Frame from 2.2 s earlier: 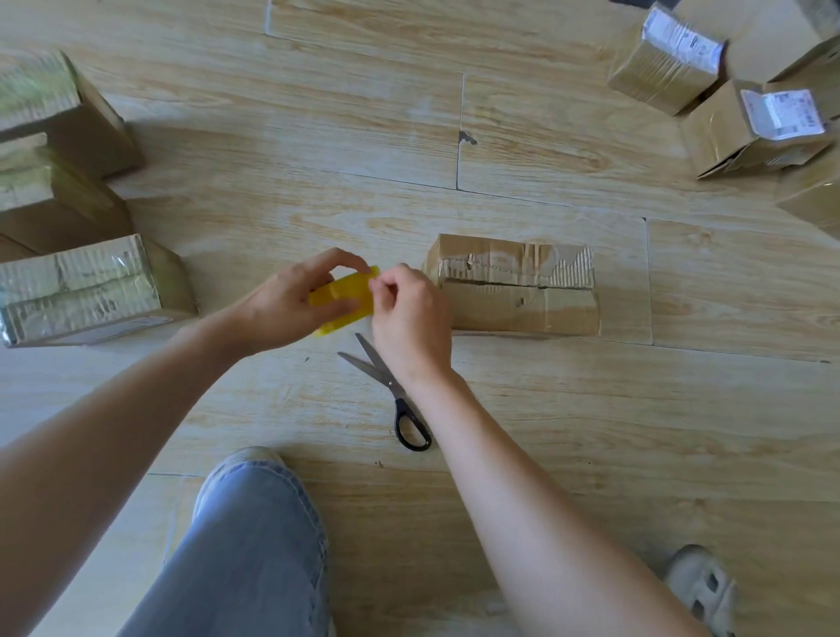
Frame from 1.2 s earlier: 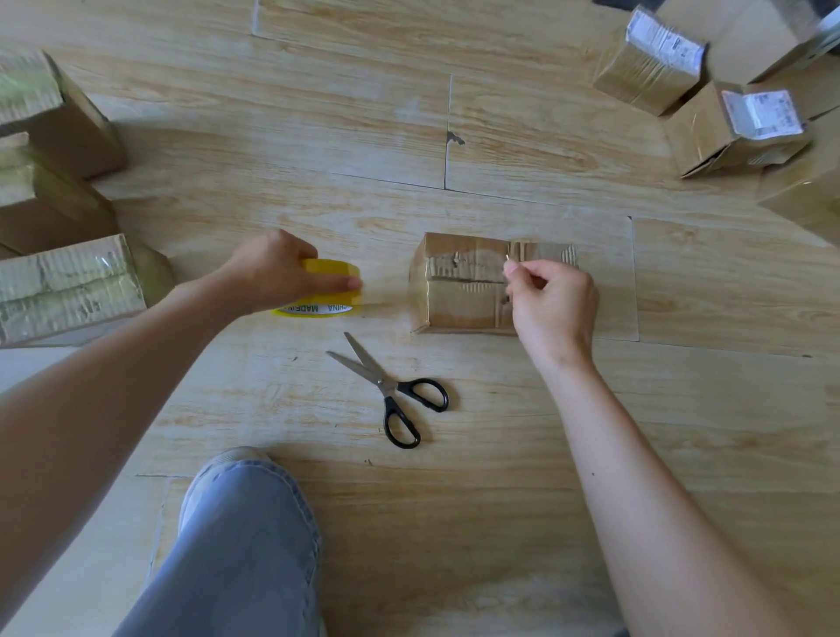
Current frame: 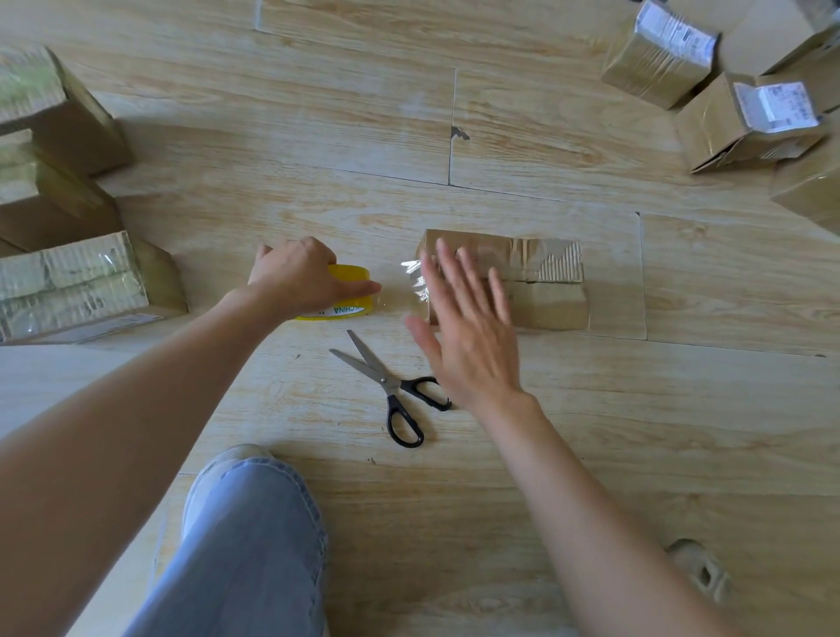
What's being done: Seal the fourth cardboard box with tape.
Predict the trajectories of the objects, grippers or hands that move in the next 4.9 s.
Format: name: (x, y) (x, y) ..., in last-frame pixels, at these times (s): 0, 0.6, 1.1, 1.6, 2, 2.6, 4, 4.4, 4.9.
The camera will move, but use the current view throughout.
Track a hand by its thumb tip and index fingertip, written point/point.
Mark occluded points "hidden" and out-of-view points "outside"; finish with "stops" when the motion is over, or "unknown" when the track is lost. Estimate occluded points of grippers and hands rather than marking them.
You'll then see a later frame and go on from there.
yellow tape roll: (336, 293) (343, 290) (373, 251) (374, 212) (411, 225) (433, 240) (421, 184) (426, 180) (370, 190)
long cardboard box with label: (504, 281) (501, 280) (513, 307) (496, 279) (517, 284) (531, 290) (460, 265) (473, 273) (489, 285)
left hand: (379, 278)/(326, 278) (380, 300)/(339, 270) (407, 272)/(409, 205) (410, 246)/(420, 187) (439, 259)/(448, 207) (459, 276)/(462, 233) (411, 207)/(411, 199) (381, 180)/(390, 163) (329, 163)/(340, 124)
right hand: (410, 307)/(431, 247) (431, 316)/(424, 200) (482, 343)/(505, 217) (494, 330)/(548, 218) (520, 337)/(573, 235) (529, 348)/(597, 236) (455, 293)/(516, 168) (487, 308)/(551, 187) (519, 338)/(573, 218)

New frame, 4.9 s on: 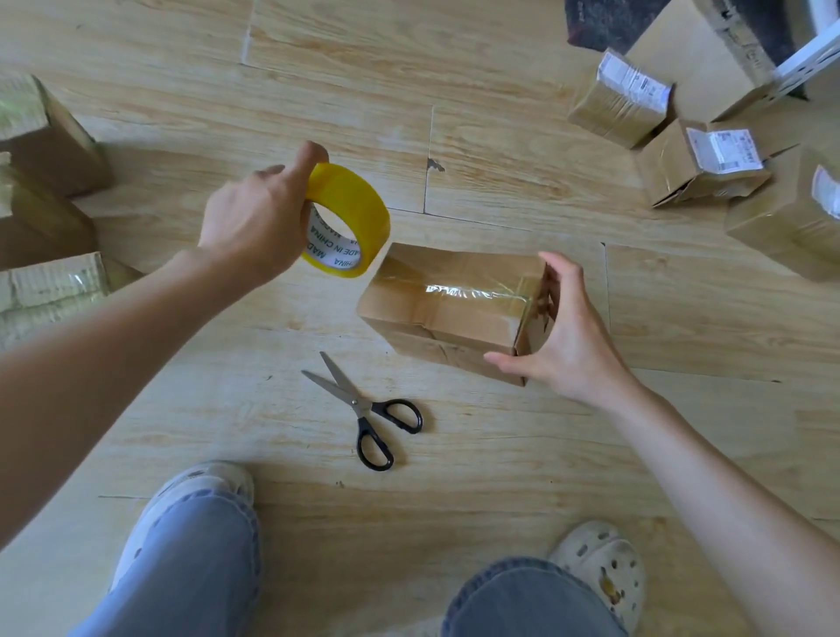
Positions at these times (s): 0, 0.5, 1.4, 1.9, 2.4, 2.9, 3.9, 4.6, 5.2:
yellow tape roll: (341, 219) (338, 246) (306, 252) (305, 267) (315, 286) (321, 296) (291, 215) (315, 220) (357, 251)
long cardboard box with label: (454, 311) (445, 314) (444, 326) (445, 327) (447, 329) (444, 321) (417, 280) (451, 291) (478, 302)
left hand: (302, 193)/(313, 158) (298, 222)/(321, 186) (269, 239)/(331, 213) (264, 257)/(329, 231) (284, 278)/(345, 242) (299, 285)/(359, 247) (238, 199)/(251, 157) (267, 211)/(298, 163) (317, 245)/(357, 198)
right hand: (482, 362)/(532, 250) (478, 378)/(526, 278) (474, 394)/(519, 307) (473, 396)/(518, 311) (470, 399)/(524, 310) (377, 356)/(413, 237) (422, 330)/(473, 225) (459, 354)/(509, 253) (478, 370)/(539, 284)

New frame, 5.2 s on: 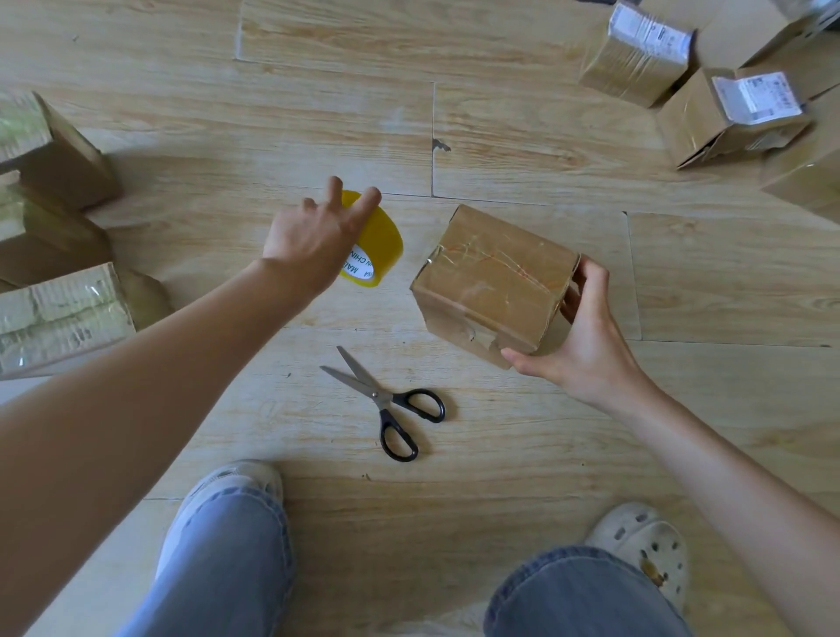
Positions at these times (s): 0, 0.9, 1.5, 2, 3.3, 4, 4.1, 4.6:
yellow tape roll: (365, 240) (330, 190) (315, 230) (333, 228) (325, 224) (284, 211) (295, 213) (305, 233)
black-handled scissors: (382, 398) (382, 398) (382, 398) (382, 398) (414, 345) (421, 345) stops
long cardboard box with label: (493, 284) (414, 262) (436, 271) (429, 276) stops
left hand: (324, 238)/(361, 185) (273, 193)/(283, 136) (275, 215)/(305, 169) (295, 206)/(335, 168) (294, 201)/(364, 188) (261, 206)/(310, 170) (284, 213)/(315, 168) (305, 234)/(322, 184)
right hand: (499, 354)/(558, 260) (425, 303)/(479, 190) (477, 342)/(510, 249) (472, 378)/(497, 340) (395, 344)/(385, 390) (392, 348)/(411, 388) (388, 350)/(414, 380) (385, 374)/(446, 368)

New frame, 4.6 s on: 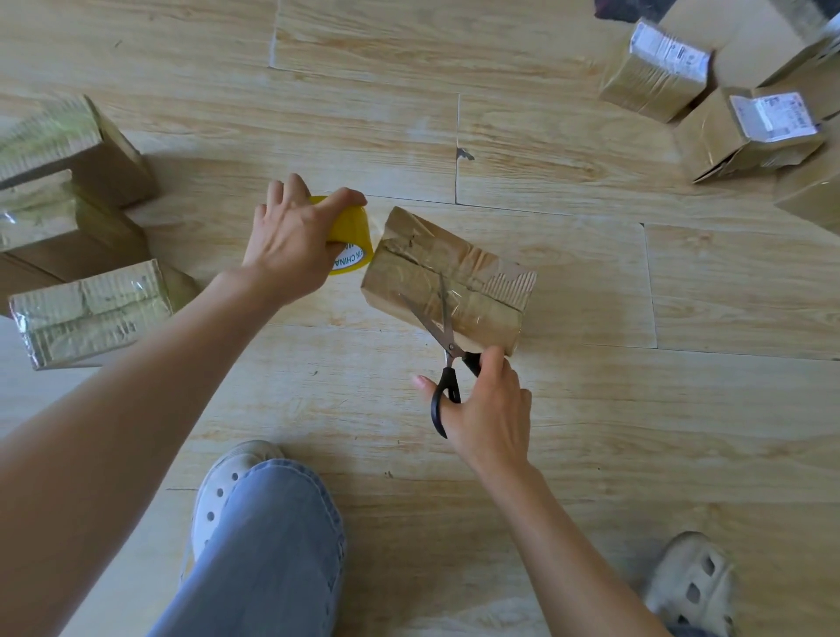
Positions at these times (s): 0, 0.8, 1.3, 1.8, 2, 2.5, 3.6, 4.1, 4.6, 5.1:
yellow tape roll: (339, 236) (332, 227) (336, 221) (332, 221) (336, 216) (343, 226) (338, 298) stops
black-handled scissors: (451, 349) (396, 393) stops
long cardboard box with label: (449, 281) (449, 281) (449, 281) (449, 281) (449, 281) (449, 281) (470, 280) (488, 238) (261, 252) (68, 479)
left hand: (341, 237)/(358, 190) (373, 267)/(347, 182) (371, 237)/(348, 166) (367, 244)/(331, 155) (365, 235)/(314, 194) (371, 252)/(318, 216) (416, 252)/(407, 226) (400, 206)/(407, 201) (122, 165)/(128, 195) outside
right hand: (414, 374)/(472, 369) (406, 425)/(422, 393) (422, 205)/(385, 242) (414, 215)/(407, 224) (415, 215)/(416, 221) (419, 263)/(426, 260) (490, 281)/(558, 273) (569, 247)/(583, 235) (417, 230)/(423, 227) (194, 403)/(197, 375)

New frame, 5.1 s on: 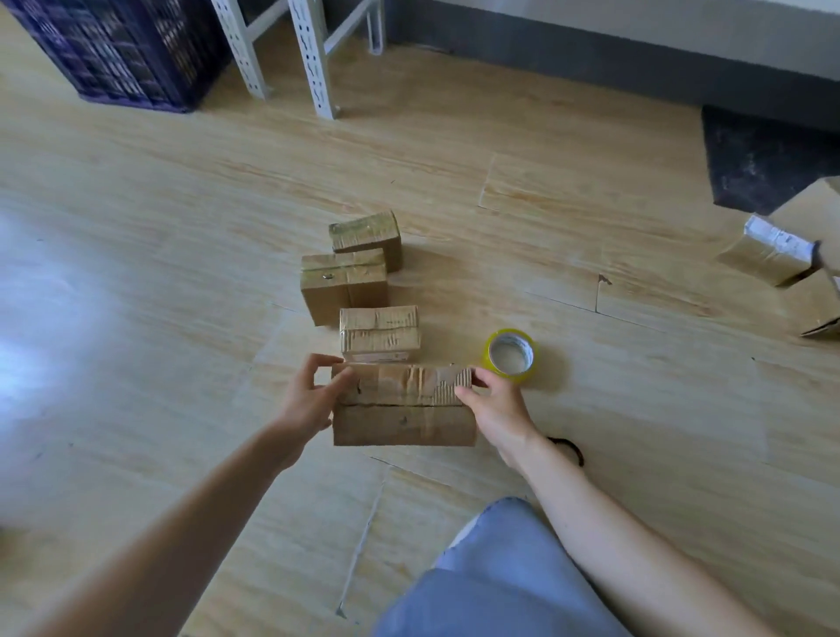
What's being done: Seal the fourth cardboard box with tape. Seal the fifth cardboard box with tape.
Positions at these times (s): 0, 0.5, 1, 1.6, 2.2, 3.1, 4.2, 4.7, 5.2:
long cardboard box with label: (403, 405) (385, 388) (376, 371) (388, 363) stops
small worn cardboard box with label: (814, 305) (814, 305) (814, 305) (814, 305) (814, 305) (814, 305) outside outside outside
left hand: (354, 366)/(347, 363) (338, 393)/(320, 372) (337, 392)/(314, 369) (653, 98)/(624, 96) outside outside outside outside outside
right hand: (457, 386)/(455, 373) (443, 404)/(441, 386) (433, 408)/(435, 380) (804, 118)/(754, 150) unknown

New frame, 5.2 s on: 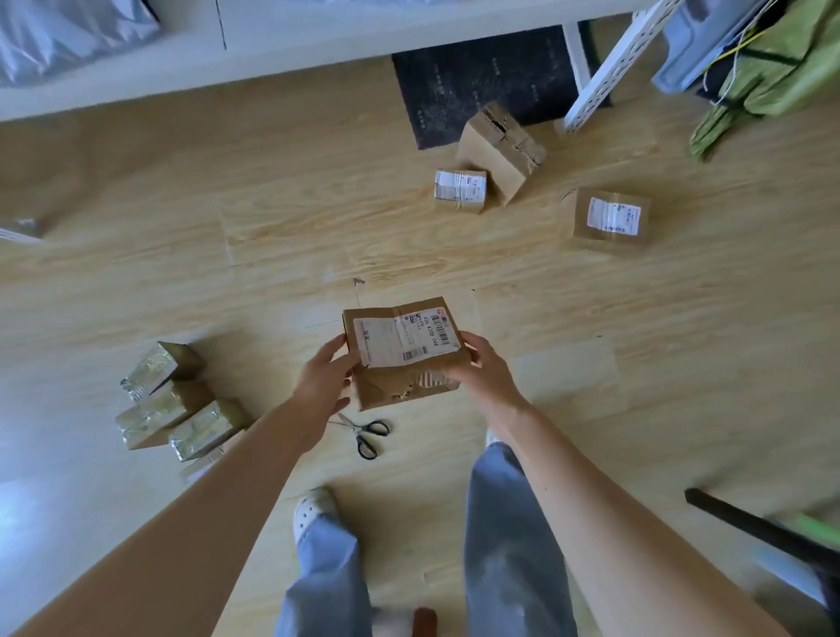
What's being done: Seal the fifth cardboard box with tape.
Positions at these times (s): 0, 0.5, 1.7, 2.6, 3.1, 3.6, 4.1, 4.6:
yellow tape roll: (310, 393) (310, 393) (310, 393) (310, 393) (313, 392) (314, 394) (321, 419) (326, 432)
small worn cardboard box with label: (404, 349) (365, 403) (389, 379) stops
left hand: (358, 351)/(350, 334) (319, 394)/(326, 397) (363, 396)/(356, 375) (354, 401)/(364, 373) (328, 403)/(319, 393) (324, 403)/(322, 409) (332, 430)/(333, 432) (340, 438)/(333, 459)
right hand: (433, 363)/(449, 330) (401, 400)/(405, 388) (408, 385)/(411, 371) (415, 389)/(426, 359) (399, 389)/(393, 367) (376, 399)/(368, 385) (325, 418)/(321, 388) (327, 426)/(327, 399)

